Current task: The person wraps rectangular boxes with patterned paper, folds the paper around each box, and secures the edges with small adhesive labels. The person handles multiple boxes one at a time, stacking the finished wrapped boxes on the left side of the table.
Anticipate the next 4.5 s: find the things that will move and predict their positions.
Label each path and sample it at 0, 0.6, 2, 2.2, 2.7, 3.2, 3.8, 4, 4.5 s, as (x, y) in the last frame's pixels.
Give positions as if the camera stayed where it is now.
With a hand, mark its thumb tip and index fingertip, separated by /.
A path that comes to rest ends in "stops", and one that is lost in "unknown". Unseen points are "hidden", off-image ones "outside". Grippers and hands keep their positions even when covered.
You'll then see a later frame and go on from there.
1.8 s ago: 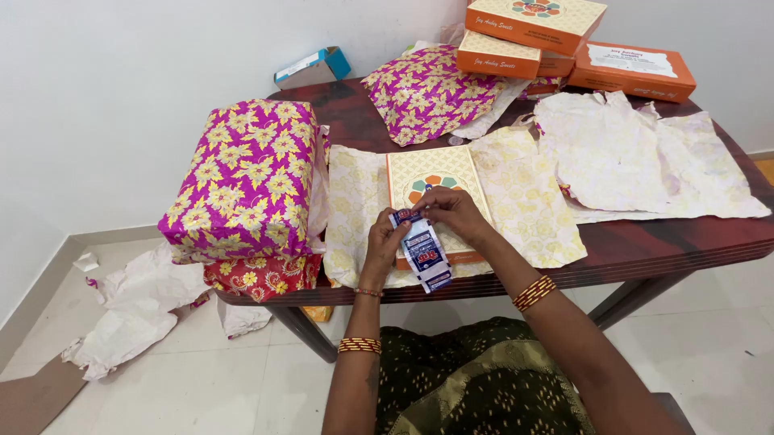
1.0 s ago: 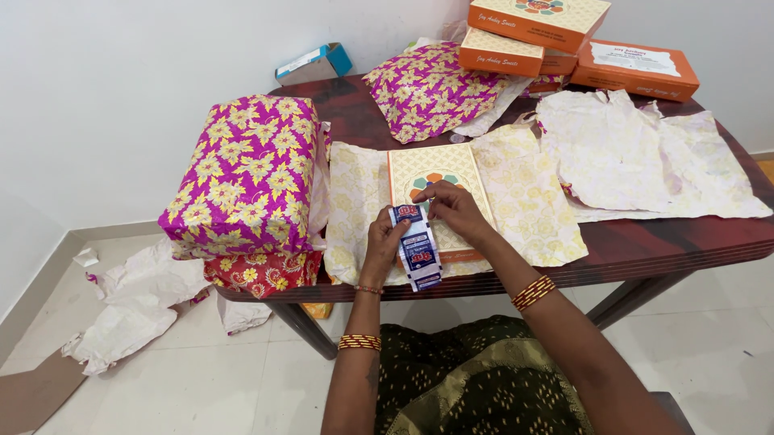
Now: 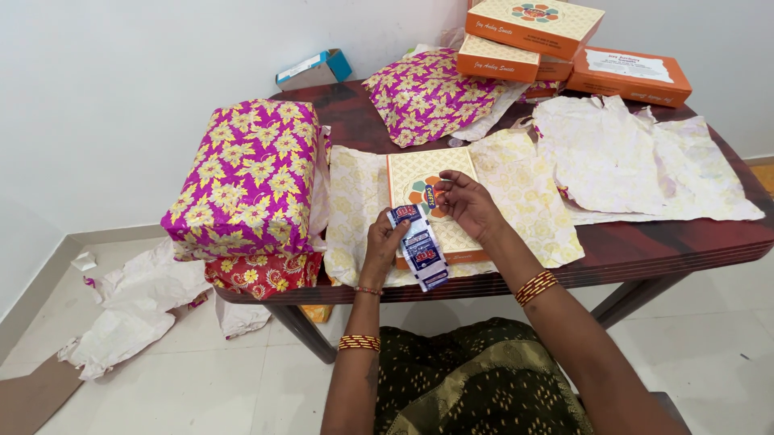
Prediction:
blue and white adhesive sachet strip: (420, 247) (537, 197) (631, 193) stops
cream and orange sweet box: (432, 193) (432, 193) (426, 194) (425, 193) (421, 194) (431, 199) (439, 208) stops
left hand: (409, 221)/(416, 226) (392, 213)/(390, 199) (361, 207)/(382, 195) (370, 206)/(387, 198) stops
right hand: (448, 192)/(442, 174) (548, 172)/(570, 128) (422, 214)/(392, 211) (425, 201)/(392, 181) (413, 172)/(396, 155) (464, 156)/(467, 149) (495, 197)/(479, 182) (503, 222)/(487, 206) (494, 270)/(476, 246)

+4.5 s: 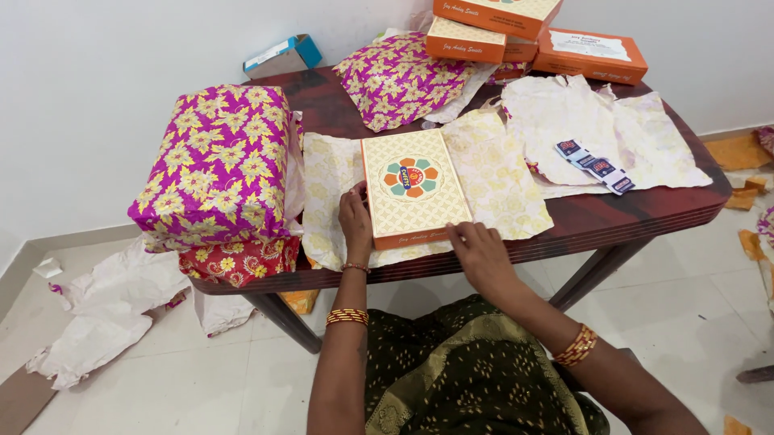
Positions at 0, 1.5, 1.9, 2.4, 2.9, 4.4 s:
cream and orange sweet box: (415, 187) (417, 186) (403, 190) (387, 184) stops
orange floral wrapping paper: (490, 179) (483, 173) (439, 181) (444, 202) (433, 178) (427, 197)
left hand: (352, 190)/(365, 185) (355, 190)/(366, 185) (356, 191)/(369, 187) (430, 218)/(429, 198) (457, 243)/(454, 211) (349, 234)/(322, 237)
right hand: (469, 244)/(451, 222) (505, 173)/(498, 161) (423, 196)/(416, 189) (424, 199)/(425, 163) (412, 160)/(418, 135) (385, 174)/(384, 150)

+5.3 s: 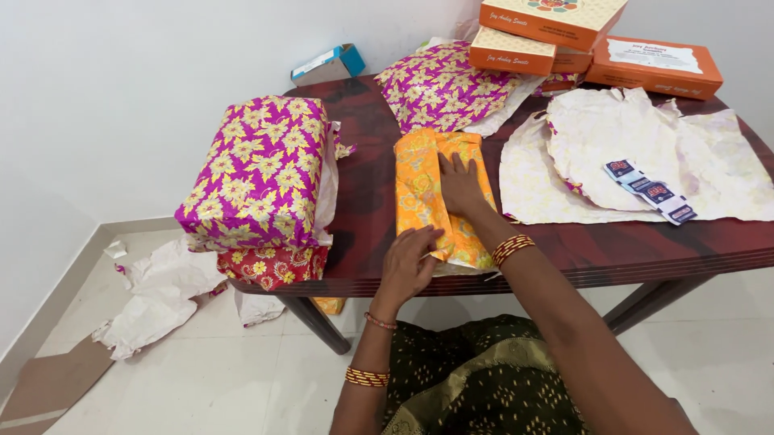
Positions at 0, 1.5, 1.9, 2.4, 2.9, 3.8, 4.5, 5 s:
orange floral wrapping paper: (438, 199) (442, 209) (442, 215) (447, 222) (447, 225) (449, 224) (457, 221) (458, 223)
left hand: (430, 255)/(439, 233) (446, 247)/(449, 223) (418, 161)/(396, 162) (431, 152)/(412, 153) (430, 155)/(420, 158) (442, 151)/(438, 151) (437, 153)/(444, 139) (451, 156)/(450, 149)
right hand: (429, 196)/(440, 165) (427, 189)/(427, 167) (427, 190)/(428, 166) (428, 191)/(429, 167) (430, 190)/(432, 166) (430, 188)/(435, 172) (459, 160)/(464, 147) (450, 206)/(449, 171)

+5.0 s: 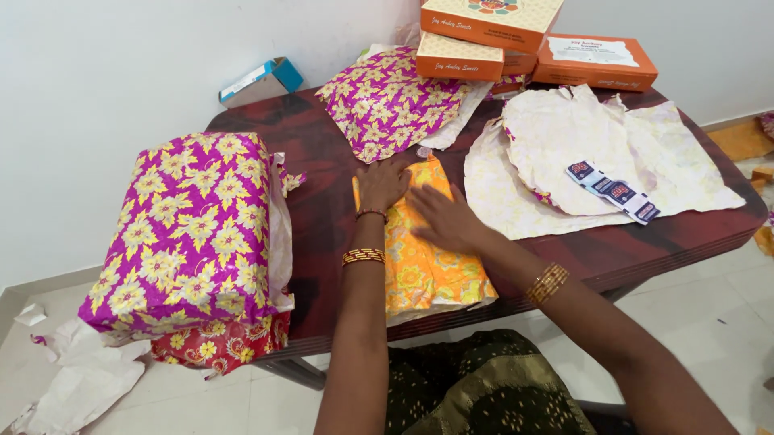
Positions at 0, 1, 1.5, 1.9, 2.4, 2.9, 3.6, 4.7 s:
orange floral wrapping paper: (423, 245) (424, 253) (426, 287) (438, 268) (379, 191) (384, 169) (406, 229) (395, 224)
left hand: (407, 172)/(405, 164) (406, 186)/(403, 177) (407, 214)/(402, 202) (402, 221)/(405, 217) (308, 229)/(331, 221) (395, 273)/(333, 255) (337, 258)/(317, 250) (318, 287)/(274, 253)
right hand: (414, 231)/(407, 193) (418, 325)/(418, 323) (407, 375)/(383, 382) (424, 339)/(375, 338) (342, 166)/(302, 133) (352, 109)/(341, 83) (437, 168)/(431, 158) (487, 161)/(442, 132)

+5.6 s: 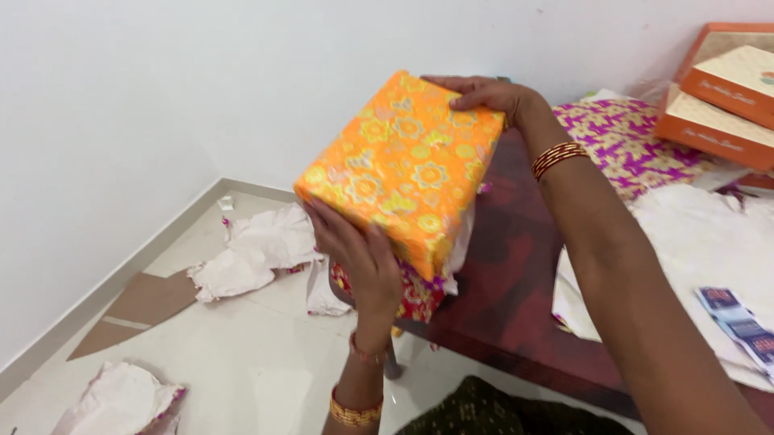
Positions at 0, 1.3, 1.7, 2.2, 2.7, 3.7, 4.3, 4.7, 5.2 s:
blue and white adhesive sachet strip: (740, 326) (759, 327) outside outside outside outside stops
orange floral wrapping paper: (405, 167) (394, 181) stops
large white sheet with faint yellow pattern: (578, 296) (677, 339) (695, 351) (683, 345) (648, 333) (612, 302) (517, 260) stops
torn white paper with magenta underside: (695, 248) (748, 278) (732, 280) outside outside outside stops
cream and orange sweet box: (738, 82) (738, 82) (738, 82) (738, 82) (738, 82) (738, 82) (766, 93) outside (589, 264)
left hand: (377, 225)/(316, 202) (621, 350)/(621, 314) (590, 367)/(593, 339) (537, 338)/(524, 336) (556, 331)/(548, 303) (571, 317)/(564, 279) (575, 312)/(567, 272) (576, 309)/(567, 271) (537, 265)/(531, 249)
right hand: (448, 108)/(421, 86) (670, 344)/(683, 305) (757, 361)/(757, 344) outside outside outside outside outside (632, 376)/(620, 359)

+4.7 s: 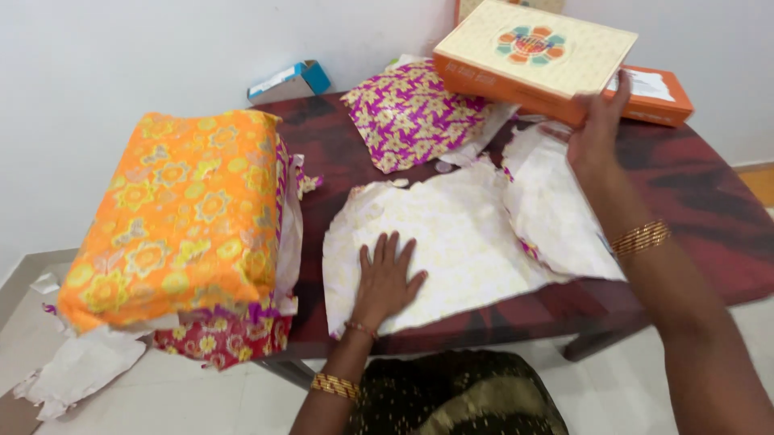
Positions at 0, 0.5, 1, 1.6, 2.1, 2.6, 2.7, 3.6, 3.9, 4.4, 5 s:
blue and white adhesive sachet strip: (660, 290) (660, 290) (660, 290) (660, 290) (660, 290) (643, 273) (647, 274) (421, 306) (404, 288) (384, 259) (393, 265)
cream and orange sweet box: (533, 58) (428, 234) (434, 246) (447, 250) stops
left hand: (424, 273)/(410, 240) (382, 244)/(374, 231) (410, 273)/(386, 242) (408, 277)/(394, 254) (406, 280)/(396, 255) (400, 276)/(397, 262) (402, 276)/(397, 262) (397, 280)/(407, 269) (399, 270)/(392, 267) (383, 259)/(380, 249) (386, 258)/(381, 272)
right hand: (583, 99)/(621, 72) (469, 321)/(460, 308) (494, 292)/(505, 247) (502, 303)/(519, 262) (514, 300)/(520, 267) (630, 300)/(651, 284) (640, 299)/(659, 285) (423, 267)/(418, 258) (393, 248)/(387, 218) (402, 266)/(408, 213) (406, 271)/(406, 215)

